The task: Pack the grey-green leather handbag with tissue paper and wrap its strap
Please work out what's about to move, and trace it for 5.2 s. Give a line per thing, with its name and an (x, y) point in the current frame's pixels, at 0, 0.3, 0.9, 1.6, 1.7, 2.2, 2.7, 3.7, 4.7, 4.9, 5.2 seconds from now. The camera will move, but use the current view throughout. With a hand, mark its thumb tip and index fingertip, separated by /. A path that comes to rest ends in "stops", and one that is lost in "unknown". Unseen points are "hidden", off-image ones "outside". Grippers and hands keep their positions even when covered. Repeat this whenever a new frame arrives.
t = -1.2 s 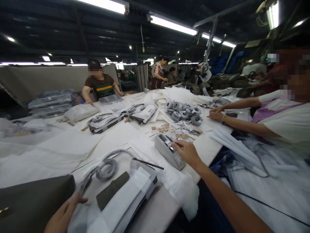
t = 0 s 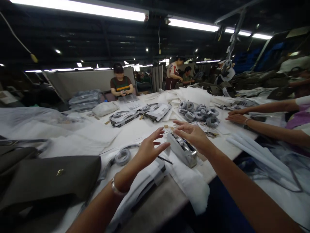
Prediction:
paper hang tag with string: (182, 156) (159, 184) (121, 181) (118, 170) (119, 170) (111, 182) (114, 182) (91, 194) (89, 195) (89, 197) (87, 202)
tissue-wrapped grey-green handbag: (138, 188) (138, 188) (138, 188) (138, 188) (141, 186) (142, 203) (141, 208) (129, 206) stops
left hand: (169, 144)/(165, 129) (157, 151)/(158, 154) (104, 153)/(110, 154) (105, 180)/(105, 180) (103, 179)/(104, 180) (110, 186)/(112, 183) (94, 203)/(90, 212) (80, 208)/(85, 200) (86, 204)/(87, 197) (88, 203)/(89, 200) (86, 207)/(87, 191)
right hand: (175, 131)/(174, 131) (157, 150)/(155, 153) (118, 164)/(121, 170) (112, 167)/(116, 171) (114, 166)/(117, 170) (105, 180)/(106, 185) (108, 192)/(100, 183) (93, 189)/(91, 189) (90, 201)/(82, 185) (92, 202)/(79, 188) (86, 210)/(83, 185)

